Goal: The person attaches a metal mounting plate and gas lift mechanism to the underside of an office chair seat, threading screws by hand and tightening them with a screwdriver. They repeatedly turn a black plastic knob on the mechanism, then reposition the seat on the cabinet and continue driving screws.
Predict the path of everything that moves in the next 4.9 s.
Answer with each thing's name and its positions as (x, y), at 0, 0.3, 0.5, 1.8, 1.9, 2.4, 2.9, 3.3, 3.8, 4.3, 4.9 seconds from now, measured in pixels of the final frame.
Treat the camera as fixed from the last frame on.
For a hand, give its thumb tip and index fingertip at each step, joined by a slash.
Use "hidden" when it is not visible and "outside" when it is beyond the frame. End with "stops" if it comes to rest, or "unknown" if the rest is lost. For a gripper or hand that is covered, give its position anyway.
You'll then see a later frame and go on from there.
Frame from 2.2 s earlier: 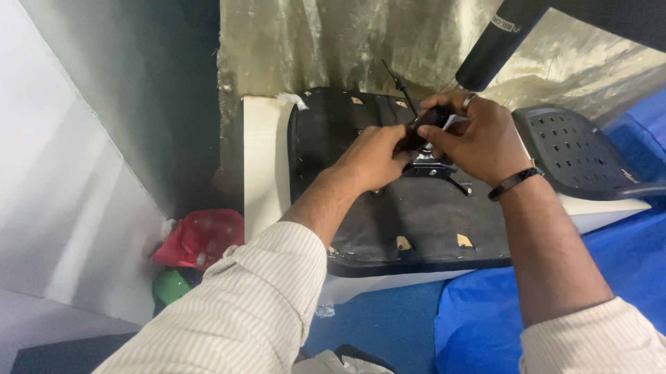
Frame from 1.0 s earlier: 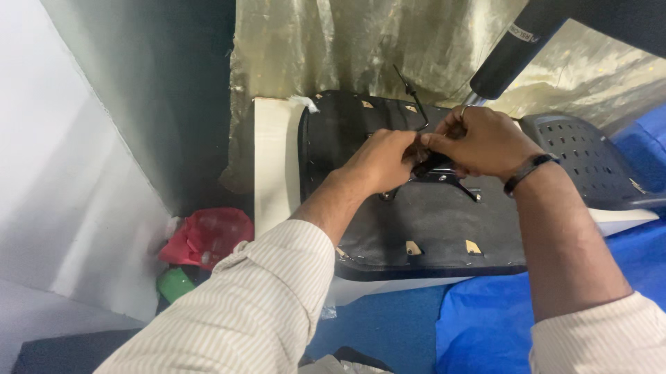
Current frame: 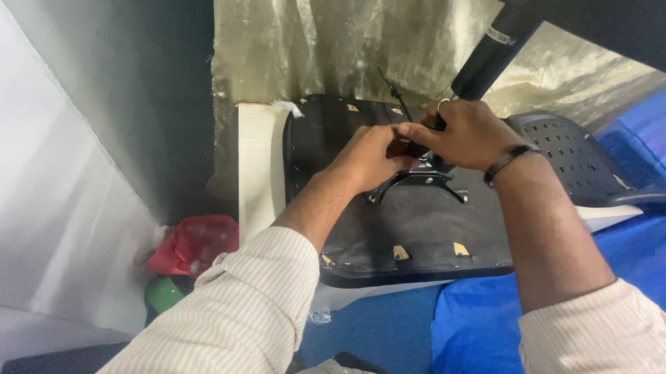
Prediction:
black-handled screwdriver: (416, 141) (422, 144) (424, 147) (429, 144) (425, 151) (420, 139) (406, 143) (413, 144) (417, 136) (411, 137) (405, 132)
left hand: (414, 162)/(407, 144) (411, 168)/(403, 150) (426, 177)/(410, 147) (427, 169)/(412, 149) (430, 178)/(414, 151) (419, 163)/(412, 150) (423, 165)/(418, 139) (427, 173)/(411, 147) (419, 156)/(411, 143) (420, 160)/(410, 144) (415, 157)/(407, 136)
right hand: (403, 131)/(423, 132) (418, 132)/(430, 129) (418, 124)/(452, 150) (431, 139)/(435, 135) (424, 133)/(445, 149) (422, 138)/(421, 122) (405, 124)/(439, 137) (411, 130)/(436, 138) (423, 133)/(423, 123) (416, 133)/(423, 116) (401, 133)/(418, 116)

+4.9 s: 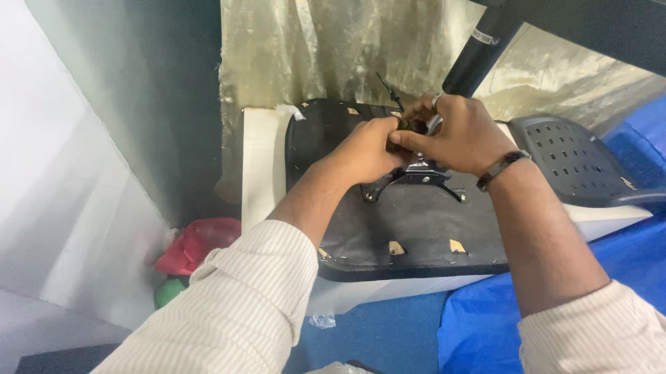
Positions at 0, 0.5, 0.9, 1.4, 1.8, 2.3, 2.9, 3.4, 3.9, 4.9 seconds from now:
black-handled screwdriver: (399, 137) (393, 140) (395, 137) (395, 131) (397, 129) (400, 145) (412, 153) (407, 159) (463, 189) (619, 214)
left hand: (409, 161)/(403, 142) (398, 156)/(397, 136) (400, 159)/(398, 137) (406, 156)/(397, 117) (401, 159)/(394, 96) (411, 173)/(404, 120) (411, 180)/(404, 146) (396, 185)/(396, 172) (408, 218)/(392, 195) (551, 213)/(541, 198)
right hand: (394, 137)/(410, 121) (390, 130)/(419, 120) (395, 139)/(418, 118) (399, 136)/(421, 116) (403, 134)/(407, 111) (406, 148)/(405, 123) (407, 150)/(428, 136) (406, 156)/(410, 149) (439, 192)/(440, 190) (594, 202)/(600, 210)

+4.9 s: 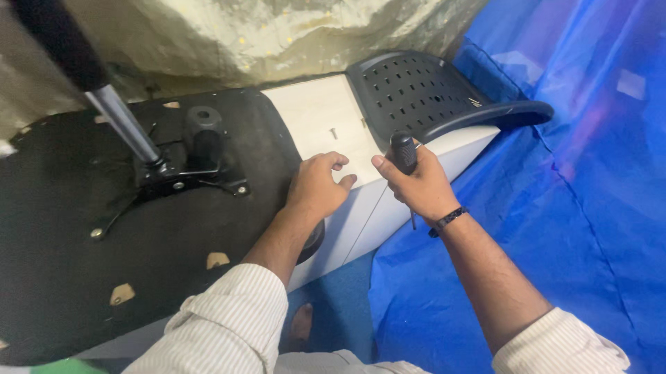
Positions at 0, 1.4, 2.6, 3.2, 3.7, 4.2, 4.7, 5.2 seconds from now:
black-handled screwdriver: (406, 166) (422, 151) (315, 223) (163, 321) (224, 356) outside (315, 305) (336, 275)
black chair seat with gas lift: (146, 203) (146, 203) (146, 203) (146, 203) (166, 203) (189, 206) (201, 198) (203, 196)
left hand: (354, 178)/(345, 162) (330, 157)/(335, 146) (210, 176)/(209, 168) (27, 219)/(32, 213) outside (10, 248)/(18, 275) (65, 282)/(92, 312) (105, 286)/(96, 319)
right hand: (375, 160)/(389, 166) (403, 156)/(411, 157) (291, 239)/(303, 227) (143, 335)/(148, 321) (179, 316)/(221, 319) (225, 288)/(253, 292) (277, 230)/(291, 247) (283, 216)/(308, 207)

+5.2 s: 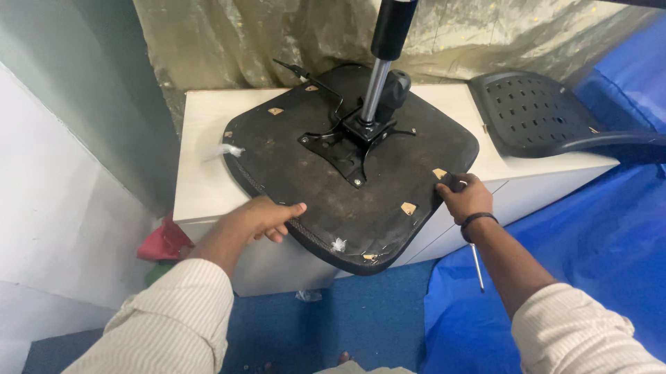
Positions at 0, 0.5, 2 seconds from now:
black-handled screwdriver: (470, 239) (426, 294) (540, 248)
left hand: (304, 205)/(283, 231) (244, 126)/(205, 123) (282, 215)/(266, 237)
right hand: (435, 183)/(450, 182) (326, 275)/(356, 221) (465, 218)/(442, 188)

